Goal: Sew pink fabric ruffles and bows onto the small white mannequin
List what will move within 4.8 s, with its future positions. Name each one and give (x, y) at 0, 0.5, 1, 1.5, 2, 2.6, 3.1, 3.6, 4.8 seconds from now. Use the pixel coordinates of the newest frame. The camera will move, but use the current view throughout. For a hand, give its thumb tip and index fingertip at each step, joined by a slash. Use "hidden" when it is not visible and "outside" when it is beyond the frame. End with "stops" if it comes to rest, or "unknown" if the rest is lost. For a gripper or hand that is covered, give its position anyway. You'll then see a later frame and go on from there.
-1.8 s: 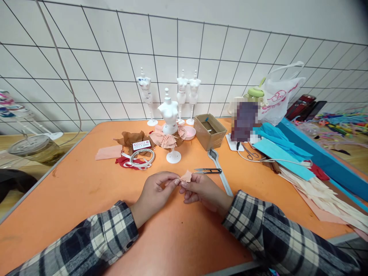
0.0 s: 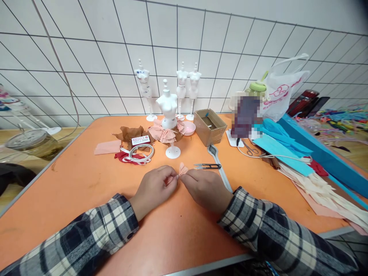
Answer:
small pink fabric ruffle: (183, 170) (179, 161) (188, 192) (189, 194) (184, 180) (179, 165) (187, 175) stops
left hand: (175, 178)/(175, 181) (173, 167)/(173, 171) (174, 185)/(183, 186) (176, 191)/(182, 193) (180, 192)/(178, 195) (174, 170)/(174, 174) (179, 179)/(181, 182) (181, 178)/(184, 182) (180, 179)/(180, 182)
right hand: (187, 180)/(185, 182) (183, 175)/(178, 169) (181, 183)/(181, 183) (185, 184)/(184, 187) (185, 189)/(190, 193) (185, 186)/(184, 186) (181, 180)/(182, 177) (183, 186)/(185, 158) (181, 182)/(180, 173)

